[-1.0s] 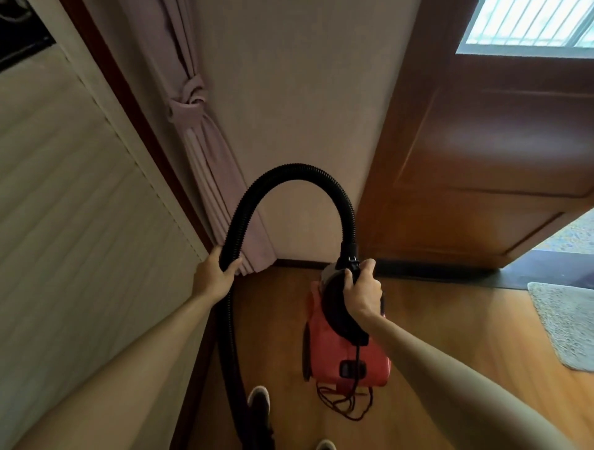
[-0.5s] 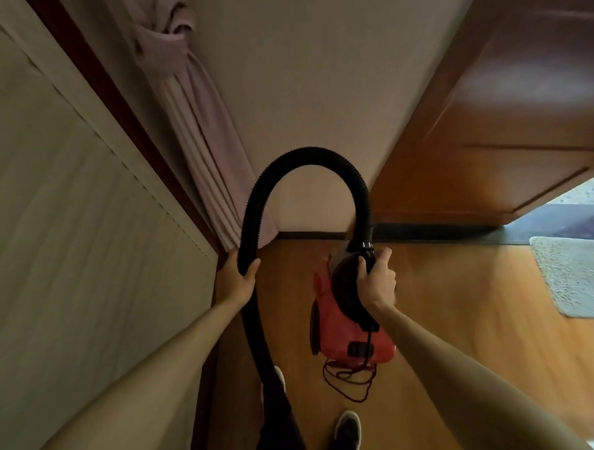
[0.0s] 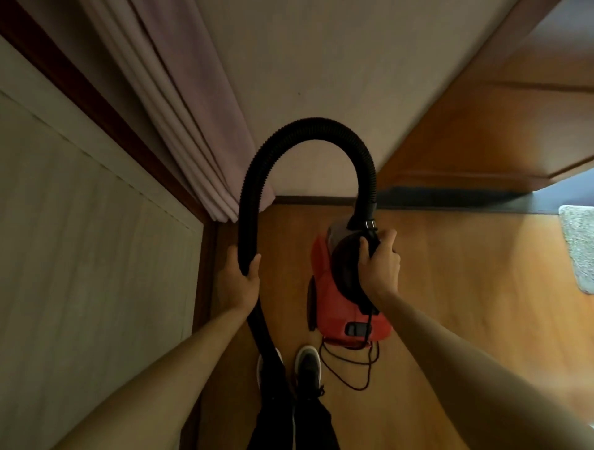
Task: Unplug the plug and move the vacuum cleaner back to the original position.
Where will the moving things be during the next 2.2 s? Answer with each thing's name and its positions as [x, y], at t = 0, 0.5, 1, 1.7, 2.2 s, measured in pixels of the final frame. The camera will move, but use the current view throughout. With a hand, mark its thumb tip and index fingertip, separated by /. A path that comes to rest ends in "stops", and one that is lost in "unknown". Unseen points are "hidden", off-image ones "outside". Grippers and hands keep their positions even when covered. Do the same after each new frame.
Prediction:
red vacuum cleaner with black hose: [350, 286] [333, 276] [320, 278] [312, 272] [312, 272]
right hand: [366, 238]/[376, 241] [344, 244]/[350, 245] [331, 248]/[338, 248] [318, 243]/[324, 243] [315, 246]/[324, 242]

